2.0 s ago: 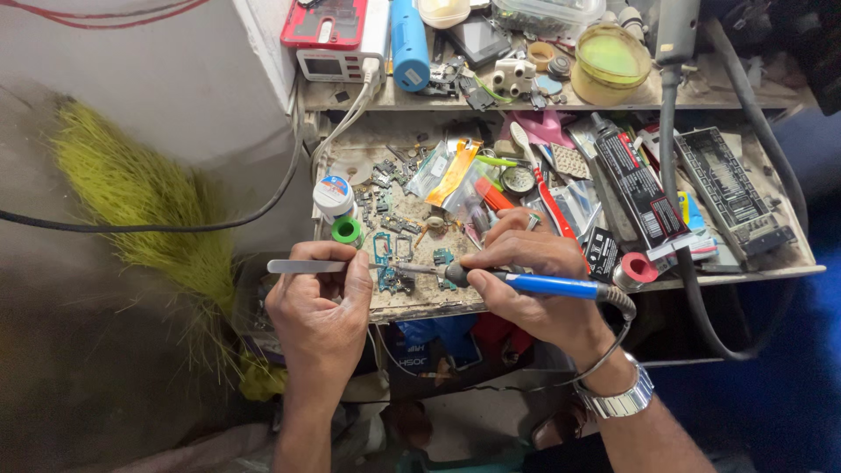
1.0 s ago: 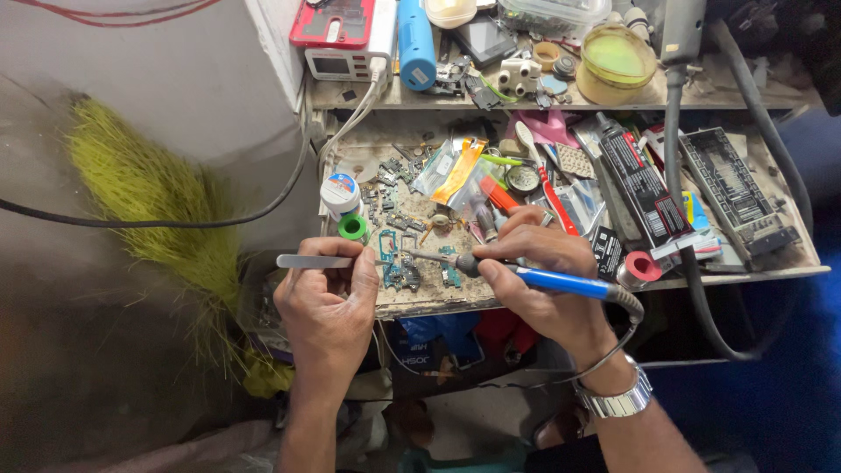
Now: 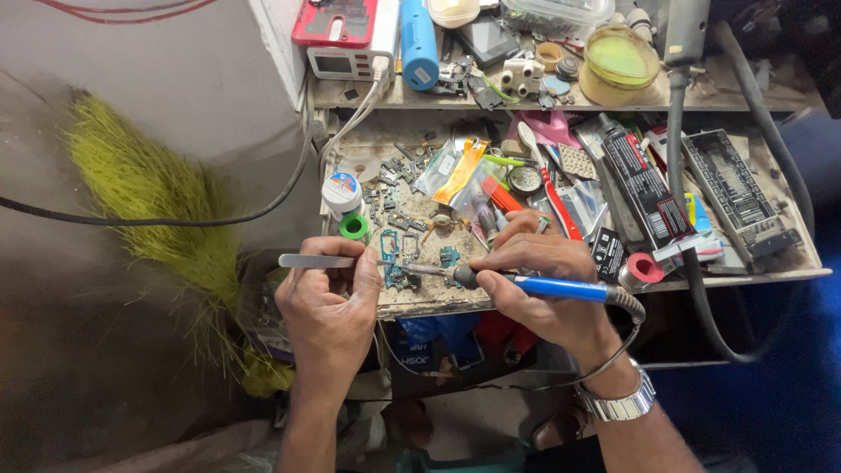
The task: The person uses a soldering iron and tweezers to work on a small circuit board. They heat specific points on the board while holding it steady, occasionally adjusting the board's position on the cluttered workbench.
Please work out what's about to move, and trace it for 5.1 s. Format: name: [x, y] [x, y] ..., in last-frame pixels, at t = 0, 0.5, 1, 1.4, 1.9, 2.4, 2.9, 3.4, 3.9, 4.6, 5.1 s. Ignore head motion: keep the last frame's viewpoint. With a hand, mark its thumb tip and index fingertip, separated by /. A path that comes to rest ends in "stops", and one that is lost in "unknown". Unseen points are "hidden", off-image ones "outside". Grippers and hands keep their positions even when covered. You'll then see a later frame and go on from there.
blue soldering iron: [532, 284] [532, 283] [532, 281] [528, 280] [527, 282] [530, 283] [530, 284] [534, 282] [529, 281] [542, 279] [552, 284]
right hand: [481, 278]/[478, 267] [479, 277]/[478, 265] [477, 276]/[474, 260] [474, 274]/[474, 254] [474, 278]/[473, 254] [476, 278]/[474, 261] [475, 281]/[472, 262] [482, 273]/[477, 257] [476, 277]/[475, 259] [497, 267]/[492, 254] [506, 270]/[498, 260]

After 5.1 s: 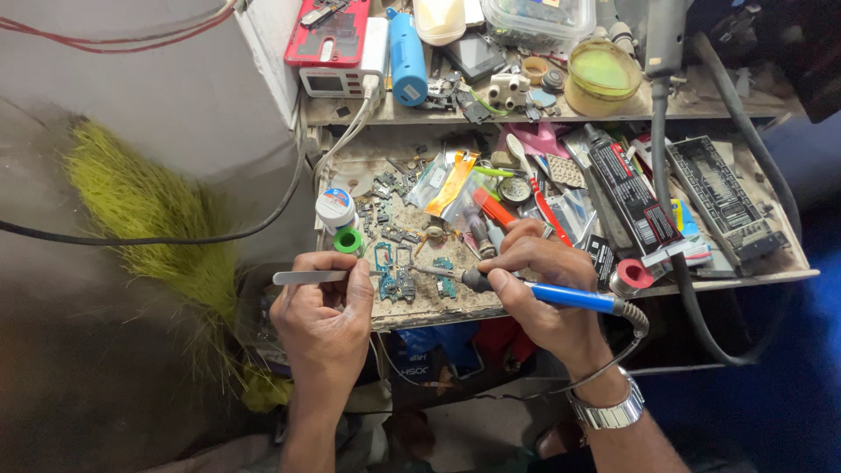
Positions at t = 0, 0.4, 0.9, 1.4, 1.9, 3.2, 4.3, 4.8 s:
blue soldering iron: [541, 292] [538, 285] [545, 277] [531, 279] [533, 280] [518, 291] [520, 293] [537, 285]
right hand: [497, 279]/[489, 269] [490, 276]/[488, 260] [498, 256]/[502, 245] [486, 262]/[489, 246] [491, 259]/[490, 249] [468, 290]/[467, 271] [471, 291]/[467, 273] [490, 276]/[488, 272]

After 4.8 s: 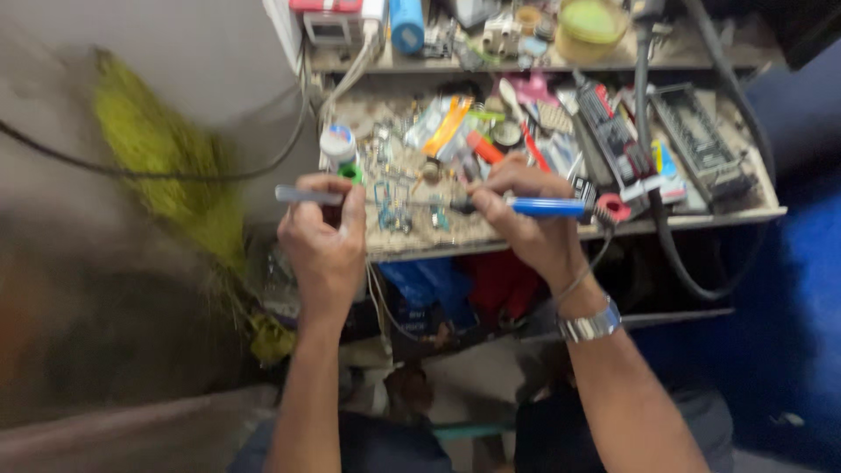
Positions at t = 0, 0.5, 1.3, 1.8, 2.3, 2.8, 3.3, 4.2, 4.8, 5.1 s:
blue soldering iron: [523, 206] [524, 201] [523, 201] [504, 198] [517, 210] [521, 210] stops
metal tweezers: [322, 197] [324, 192] [345, 192] [342, 190] [340, 191] [343, 192] stops
left hand: [360, 186]/[348, 187] [365, 182]/[351, 189] [382, 190]/[368, 192] stops
right hand: [480, 198]/[479, 197] [484, 186]/[483, 192] [487, 185]/[479, 187] [463, 203]/[467, 168] [476, 204]/[473, 188] [478, 207]/[478, 196] [481, 204]/[480, 194] stops

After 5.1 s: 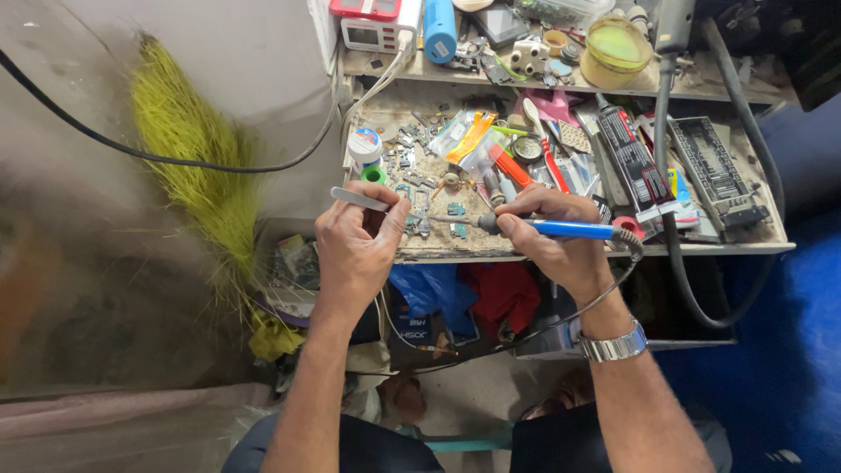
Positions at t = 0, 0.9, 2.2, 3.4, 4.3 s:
blue soldering iron: [543, 227] [538, 226] [541, 227] [535, 225] [525, 229]
left hand: [406, 201]/[393, 202] [407, 200]/[393, 202] [405, 197]/[391, 199] [406, 198]/[392, 202] [390, 191]/[377, 193]
right hand: [504, 221]/[501, 214] [498, 220]/[497, 210] [502, 222]/[500, 214] [494, 222]/[494, 207] [484, 234]/[485, 212]

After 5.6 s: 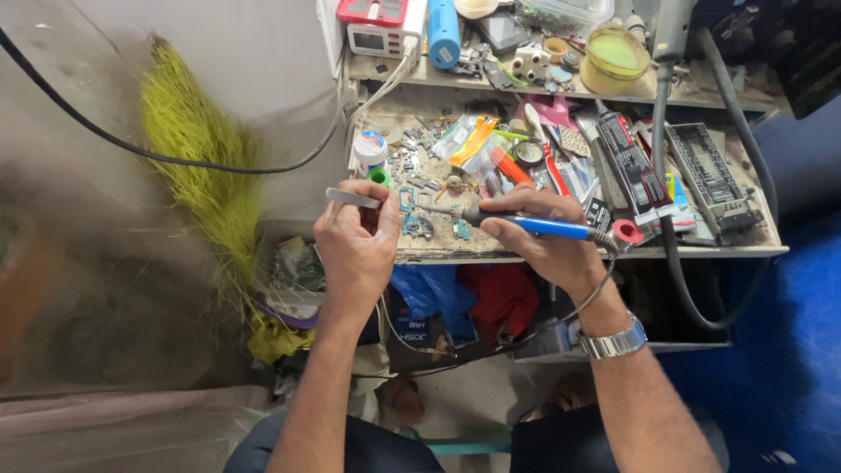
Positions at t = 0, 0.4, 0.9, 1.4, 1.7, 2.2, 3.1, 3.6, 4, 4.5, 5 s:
blue soldering iron: [524, 223] [521, 224] [524, 227] [526, 225] [525, 228] [526, 227] [539, 224] stops
metal tweezers: [364, 201] [365, 201] [365, 202] [366, 202] [364, 201] [363, 203] [375, 205] [376, 205] [375, 207] stops
left hand: [396, 195]/[384, 197] [397, 195]/[385, 198] [396, 195]/[384, 197] [397, 195]/[385, 198] [396, 196]/[384, 199] [397, 196]/[384, 199] [408, 201]/[394, 203] [409, 204]/[397, 205] [409, 203]/[397, 206] [410, 205]/[398, 207] [416, 207]/[402, 209]
right hand: [487, 228]/[487, 208] [484, 230]/[484, 209] [484, 230]/[485, 210] [487, 228]/[486, 209] [488, 230]/[488, 213] [488, 231]/[488, 213] [503, 218]/[500, 209] stops

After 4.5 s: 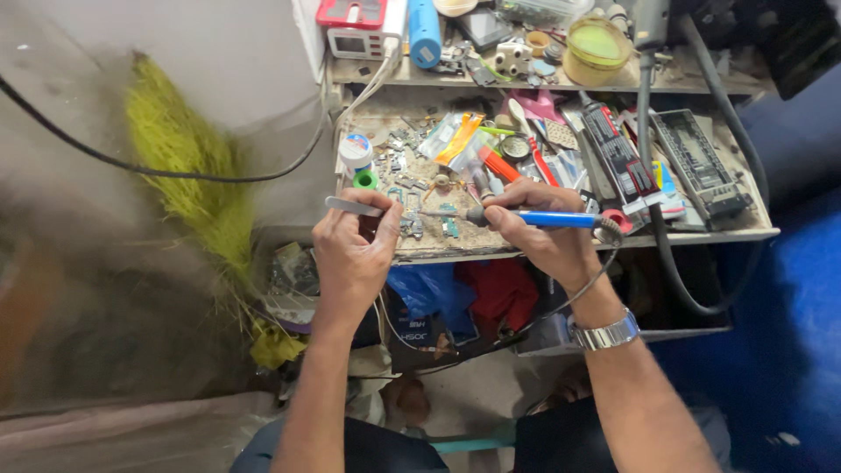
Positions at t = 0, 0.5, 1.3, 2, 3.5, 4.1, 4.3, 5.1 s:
blue soldering iron: [531, 218] [532, 217] [531, 215] [551, 216] [563, 234] stops
metal tweezers: [365, 209] [369, 213] [368, 212] [373, 211] [397, 221] [397, 225] [397, 220] hidden
left hand: [398, 206]/[386, 208] [404, 208]/[390, 210] [401, 206]/[387, 208] [411, 211]/[397, 207] [429, 223]/[418, 217] [435, 227]/[422, 217] [428, 227]/[417, 217] [236, 330]/[220, 299]
right hand: [493, 216]/[491, 208] [494, 214]/[490, 203] [493, 212]/[489, 206] [514, 203]/[508, 203] [525, 224]/[525, 225] [528, 222]/[529, 227] [532, 222]/[531, 223] [526, 218]/[526, 221]

